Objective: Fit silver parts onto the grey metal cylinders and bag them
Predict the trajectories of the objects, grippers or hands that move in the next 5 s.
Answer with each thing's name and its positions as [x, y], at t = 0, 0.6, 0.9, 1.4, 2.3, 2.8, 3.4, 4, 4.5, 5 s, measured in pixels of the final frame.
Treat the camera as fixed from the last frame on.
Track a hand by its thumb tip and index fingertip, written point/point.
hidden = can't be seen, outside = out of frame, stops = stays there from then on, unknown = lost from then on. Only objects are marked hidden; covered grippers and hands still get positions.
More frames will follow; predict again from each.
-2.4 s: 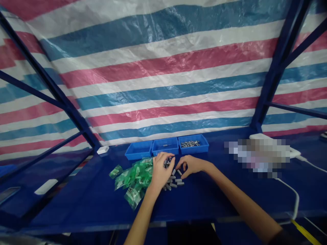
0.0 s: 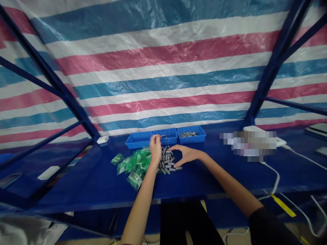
smartphone: [258, 142] [246, 136] [251, 138] stops
grey metal cylinder: hidden hidden hidden hidden [178, 151] [177, 150] [178, 148] [174, 138] [170, 137] [166, 136]
left hand: [157, 136]/[161, 138] [160, 136]/[161, 138] [159, 135]/[161, 137] [168, 136]/[169, 140] [176, 142]/[174, 148] [174, 141]/[172, 147] [175, 142]/[173, 146] [174, 138]/[176, 144] [170, 137]/[173, 140] [164, 136]/[168, 138]
right hand: [176, 167]/[167, 151] [250, 134]/[247, 129] [262, 129]/[253, 127] [200, 176]/[187, 156] [173, 155]/[175, 149] [174, 156]/[174, 150] [176, 152]/[174, 148] [177, 140]/[173, 136] [178, 137]/[178, 138] [175, 155]/[175, 148]

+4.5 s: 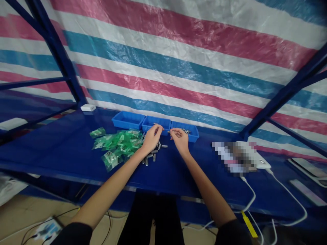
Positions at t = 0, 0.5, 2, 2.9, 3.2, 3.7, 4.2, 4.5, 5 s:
grey metal cylinder: hidden hidden hidden [162, 145] [165, 143] [165, 130] [164, 131] [167, 130] [168, 126]
left hand: [162, 127]/[164, 131] [156, 124]/[159, 128] [155, 121]/[159, 124] [154, 124]/[157, 127] [159, 128]/[161, 131] [164, 130]/[163, 135] [165, 127]/[164, 135] [167, 131]/[166, 135] [170, 153]/[170, 151]
right hand: [170, 130]/[170, 131] [161, 147]/[163, 141] [166, 133]/[166, 134] [156, 149]/[155, 142] [161, 144]/[159, 143] [167, 133]/[166, 129] [165, 134]/[164, 131] [168, 132]/[167, 130] [170, 129]/[169, 124]

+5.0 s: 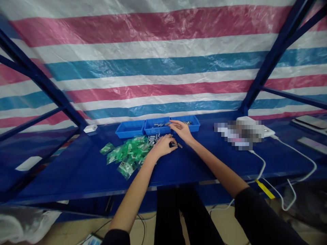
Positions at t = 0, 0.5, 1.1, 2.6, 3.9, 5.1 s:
grey metal cylinder: [174, 144] [168, 130] [169, 127] hidden hidden hidden
grey metal cylinder: hidden hidden hidden hidden [170, 135] [174, 126]
left hand: [177, 147]/[177, 146] [168, 129]/[168, 128] [169, 129]/[168, 131] [167, 127]/[166, 128] [171, 136]/[170, 135] [171, 142]/[171, 140]
right hand: [170, 126]/[169, 122] [169, 129]/[164, 132] [171, 127]/[169, 127] [166, 134]/[164, 132] [168, 130]/[166, 127] [174, 124]/[174, 128]

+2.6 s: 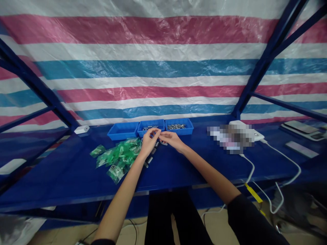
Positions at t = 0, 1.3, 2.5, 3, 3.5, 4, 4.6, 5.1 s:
grey metal cylinder: hidden [164, 138] [168, 129] hidden hidden hidden hidden hidden
grey metal cylinder: hidden hidden hidden hidden hidden hidden [166, 141] [160, 134]
left hand: [160, 131]/[160, 131] [165, 139]/[164, 139] [165, 145]/[165, 143] [164, 141]/[164, 140] [162, 134]/[162, 134] [164, 138]/[165, 136] [166, 141]/[165, 140] [160, 132]/[161, 131]
right hand: [159, 137]/[158, 135] [161, 133]/[159, 130] [168, 128]/[168, 131] [163, 133]/[160, 130] [159, 139]/[157, 138] [165, 130]/[165, 130] [163, 132]/[161, 132] [159, 136]/[159, 133]

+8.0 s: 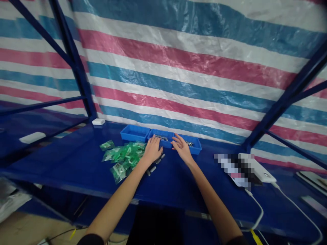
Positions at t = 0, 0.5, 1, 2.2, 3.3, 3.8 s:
grey metal cylinder: hidden hidden [155, 168] [169, 145] [171, 150] [168, 138]
left hand: [162, 147]/[163, 139] [150, 141]/[148, 137] [156, 137]/[158, 135] [170, 146]/[168, 148] [174, 154]/[170, 154] [168, 164]/[167, 159]
right hand: [173, 142]/[174, 134] [171, 150]/[170, 148] [152, 172]/[151, 164] [169, 148]/[168, 147] [173, 145]/[172, 150] [172, 146]/[169, 141]

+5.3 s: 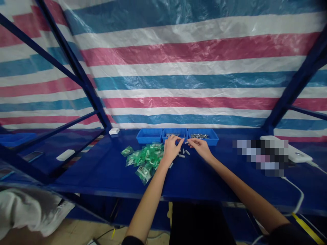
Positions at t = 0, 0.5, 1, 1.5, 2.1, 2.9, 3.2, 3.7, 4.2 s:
grey metal cylinder: hidden hidden [186, 152] [184, 147] [181, 142] [185, 142] hidden hidden hidden
grey metal cylinder: hidden hidden hidden hidden hidden hidden [181, 154] [180, 143] [181, 144]
left hand: [183, 139]/[182, 142] [175, 137]/[177, 137] [180, 138]/[183, 138] [177, 141]/[175, 147] [181, 143]/[182, 150] [184, 158]/[182, 156] [184, 158]/[183, 157] [180, 143]/[179, 142] [182, 147]/[180, 148]
right hand: [188, 141]/[187, 142] [182, 138]/[180, 133] [186, 155]/[184, 149] [186, 150]/[183, 145] [182, 143]/[181, 139] [184, 142]/[187, 143] [185, 137]/[184, 130] [182, 141]/[176, 140] [182, 141]/[180, 142]

